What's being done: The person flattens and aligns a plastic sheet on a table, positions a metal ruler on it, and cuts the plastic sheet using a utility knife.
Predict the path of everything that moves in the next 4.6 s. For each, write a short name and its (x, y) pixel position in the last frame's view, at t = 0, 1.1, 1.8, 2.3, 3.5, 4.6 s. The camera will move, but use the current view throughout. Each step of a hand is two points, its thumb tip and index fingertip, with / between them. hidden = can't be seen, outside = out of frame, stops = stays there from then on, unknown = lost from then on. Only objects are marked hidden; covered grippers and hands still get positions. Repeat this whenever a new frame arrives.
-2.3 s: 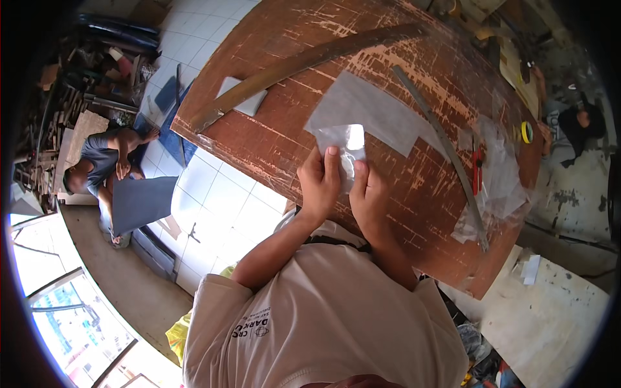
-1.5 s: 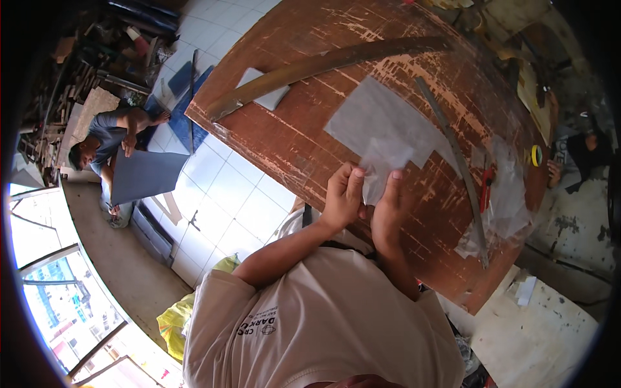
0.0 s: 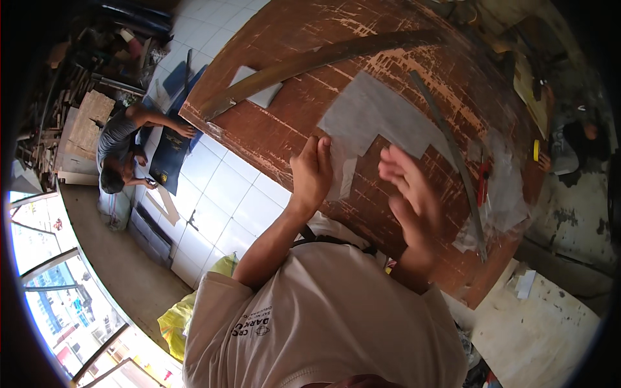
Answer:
small clear plastic piece: (339, 170) (310, 186) (329, 179) (331, 177) (324, 177) (308, 151)
left hand: (326, 137)/(324, 150) (291, 164)/(292, 180) (303, 145)/(313, 162) (312, 148)/(322, 166) (309, 154)/(337, 143) (310, 156)/(334, 134)
right hand: (386, 172)/(394, 142) (437, 239)/(372, 213) (344, 154)/(326, 161) (342, 154)/(331, 162) (350, 158)/(336, 157) (333, 185)/(320, 161)

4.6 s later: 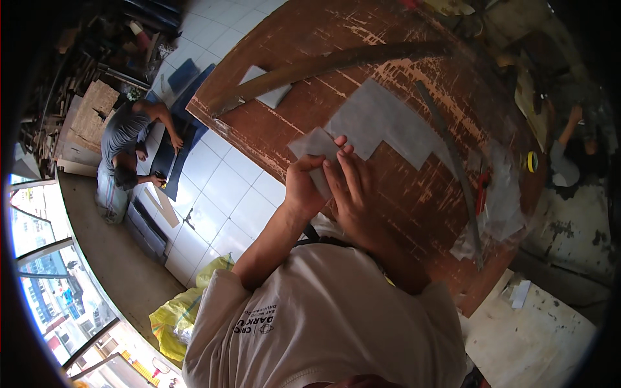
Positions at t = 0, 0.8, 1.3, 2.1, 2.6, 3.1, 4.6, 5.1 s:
small clear plastic piece: (315, 152) (318, 153) (306, 157) (285, 105) (276, 97) (279, 98) (278, 104) (274, 103)
long wide brownish metal ruler: (328, 63) (328, 63) (334, 67) (316, 56) (315, 50) (314, 55) (321, 61) (315, 54)
left hand: (317, 157)/(341, 138) (297, 143)/(284, 122) (242, 112)/(239, 85) (228, 92)/(229, 56) (226, 82)/(228, 47) (226, 89)/(230, 54) (235, 100)/(239, 64) (228, 90)/(234, 53)
right hand: (338, 187)/(327, 163) (340, 161)/(333, 172) (322, 177)/(320, 168) (301, 111)/(296, 109) (287, 98)/(282, 95) (302, 108)/(316, 102) (270, 111)/(284, 89) (264, 113)/(279, 76)

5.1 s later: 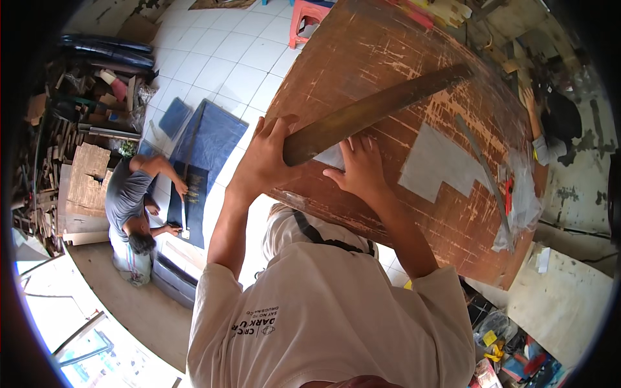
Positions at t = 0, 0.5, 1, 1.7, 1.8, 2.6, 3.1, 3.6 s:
small clear plastic piece: (330, 156) (353, 145) (355, 146) (339, 156) (352, 152) stops
long wide brownish metal ruler: (376, 107) (378, 107) (379, 107) (383, 110) (385, 112) (388, 113) (393, 110) (397, 108)
left hand: (301, 164)/(297, 119) (299, 164)/(297, 118) (300, 163)/(297, 118) (302, 166)/(296, 127) (305, 171)/(299, 135) (310, 175)/(303, 144) (324, 147)/(326, 124) (323, 146)/(325, 125)
right hand: (328, 172)/(339, 131) (303, 157)/(303, 123) (302, 160)/(302, 127) (342, 177)/(350, 142) (356, 181)/(365, 153) (337, 176)/(338, 155) (328, 178)/(328, 154) (330, 177)/(328, 155)

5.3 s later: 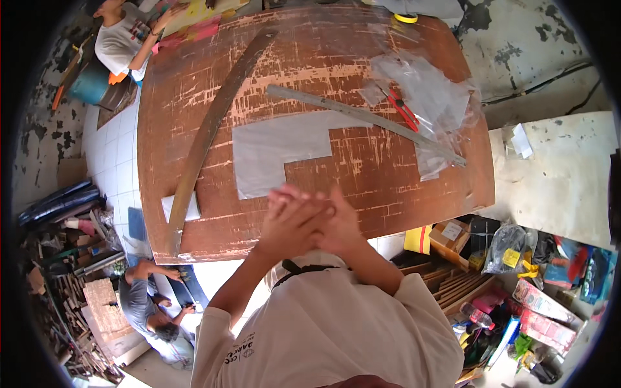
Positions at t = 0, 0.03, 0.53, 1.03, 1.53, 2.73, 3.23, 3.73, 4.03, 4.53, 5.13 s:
narrow grey metal ruler: (374, 118) (374, 118) (374, 118) (371, 117) (372, 116) (386, 102) (381, 99) stops
left hand: (321, 234)/(328, 213) (314, 228)/(319, 207) (272, 219)/(293, 194) (228, 207)/(222, 200) (231, 207)/(229, 200) (231, 206)/(230, 200) (242, 189)/(235, 177) (254, 195)/(253, 190) (255, 198)/(252, 194) (252, 201)/(250, 198) unknown
right hand: (326, 195)/(278, 201) (342, 187)/(291, 191) (308, 213)/(299, 192) (381, 133)/(380, 117) (389, 124)/(383, 115) (397, 115)/(396, 107) (354, 147)/(351, 135) (331, 161)/(327, 148) (332, 163)/(328, 153) stops

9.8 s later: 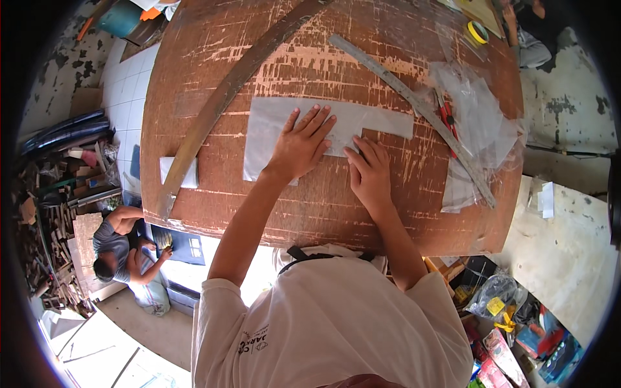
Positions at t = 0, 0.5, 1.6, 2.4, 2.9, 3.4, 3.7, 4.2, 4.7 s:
left hand: (327, 141)/(333, 118) (328, 141)/(333, 117) (329, 141)/(333, 117) (294, 150)/(297, 128) (297, 155)/(300, 131) unknown
right hand: (353, 160)/(348, 150) (352, 160)/(347, 149) (341, 153)/(345, 128) (343, 151)/(345, 127) unknown

